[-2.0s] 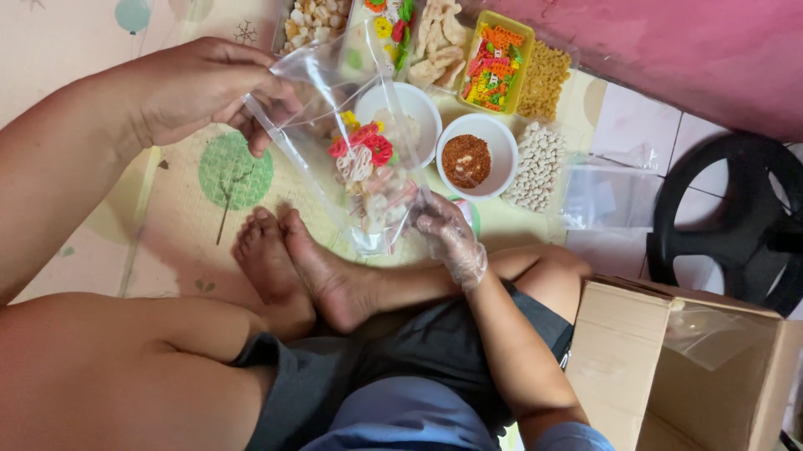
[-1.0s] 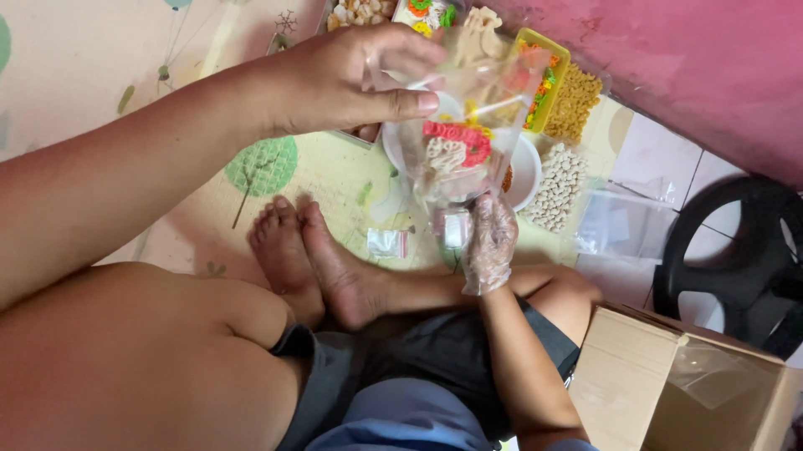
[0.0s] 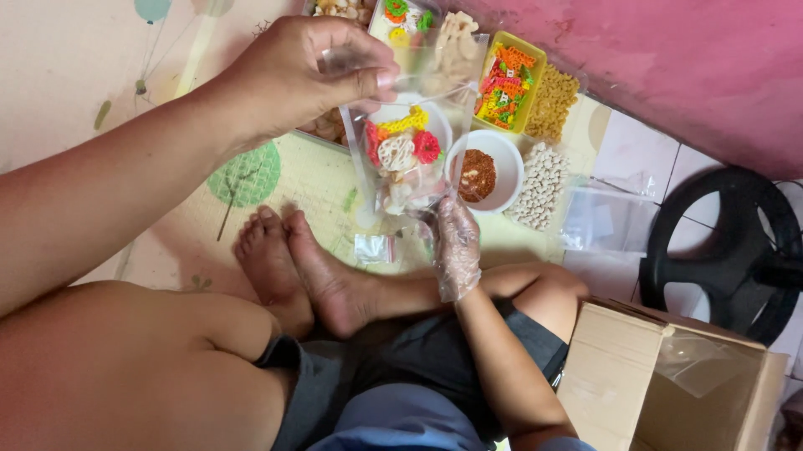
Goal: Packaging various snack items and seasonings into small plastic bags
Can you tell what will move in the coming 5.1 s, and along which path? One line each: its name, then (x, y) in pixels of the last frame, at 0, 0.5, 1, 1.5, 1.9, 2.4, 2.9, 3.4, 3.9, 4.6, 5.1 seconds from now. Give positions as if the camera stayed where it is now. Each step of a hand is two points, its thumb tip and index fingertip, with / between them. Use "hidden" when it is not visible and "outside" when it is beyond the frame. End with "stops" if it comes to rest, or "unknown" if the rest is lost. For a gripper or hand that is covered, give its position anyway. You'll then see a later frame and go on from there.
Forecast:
clear zip pouch of colorful snacks: (408, 132) (409, 129) (407, 130) (358, 181) (374, 181) (417, 147) (443, 140) (513, 148) (607, 156) outside (703, 418)
left hand: (389, 89)/(393, 67) (394, 102)/(394, 66) (387, 98)/(386, 78) (346, 157)/(365, 140) (378, 163)/(393, 143) (413, 111)/(414, 92) (447, 89)/(445, 79) (494, 91)/(502, 77) (611, 84)/(595, 68) unknown
right hand: (444, 202)/(434, 184) (439, 204)/(427, 194) (430, 204)/(413, 211) (406, 214)/(416, 188) (425, 194)/(434, 186) (489, 141)/(497, 145) (532, 127)/(531, 136) (626, 135)/(621, 140) (765, 170)/(744, 182) outside outside

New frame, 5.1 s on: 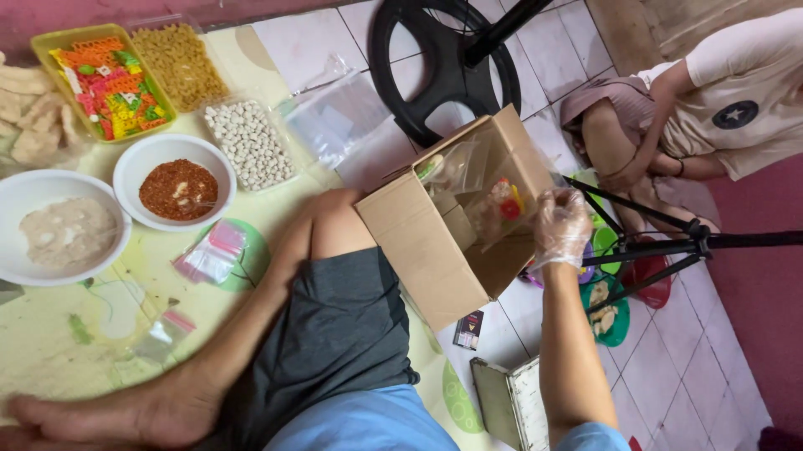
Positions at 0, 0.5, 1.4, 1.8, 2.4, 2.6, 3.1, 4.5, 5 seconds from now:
clear zip pouch of colorful snacks: (502, 200) (468, 185) (457, 187) stops
small empty zip bag: hidden hidden hidden hidden hidden hidden (147, 336) outside outside
right hand: (547, 193)/(554, 199) (483, 209)/(487, 213) (379, 141)/(389, 146) (203, 203)/(196, 199) (145, 303)/(141, 295) (144, 307)/(141, 296) (154, 301)/(150, 291) outside outside

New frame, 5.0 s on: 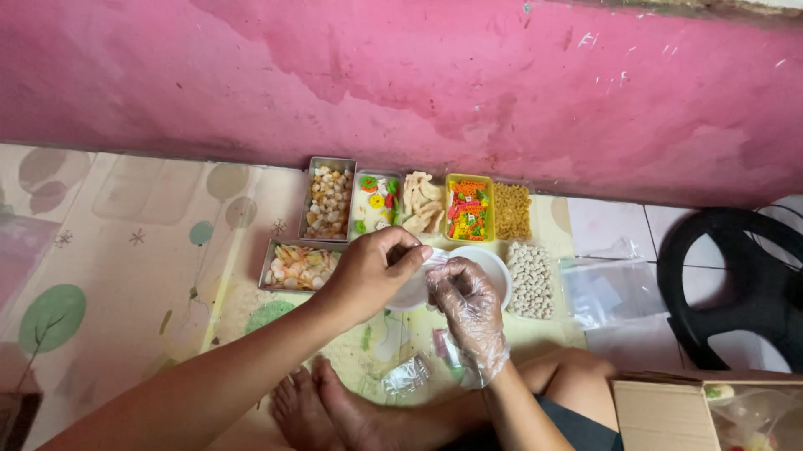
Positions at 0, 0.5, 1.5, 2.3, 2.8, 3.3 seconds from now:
small empty zip bag: (420, 273) (415, 270) (410, 266) (405, 273) (405, 274) (399, 265)
left hand: (422, 252)/(424, 252) (426, 244)/(417, 239) (418, 241)/(413, 248) (407, 254)/(416, 246) (409, 246)/(415, 240) (406, 242)/(412, 240)
right hand: (434, 275)/(436, 274) (434, 270)/(436, 269) (429, 245)/(433, 249) (427, 245)/(431, 246) (425, 248)/(429, 245) (414, 253)/(414, 244)

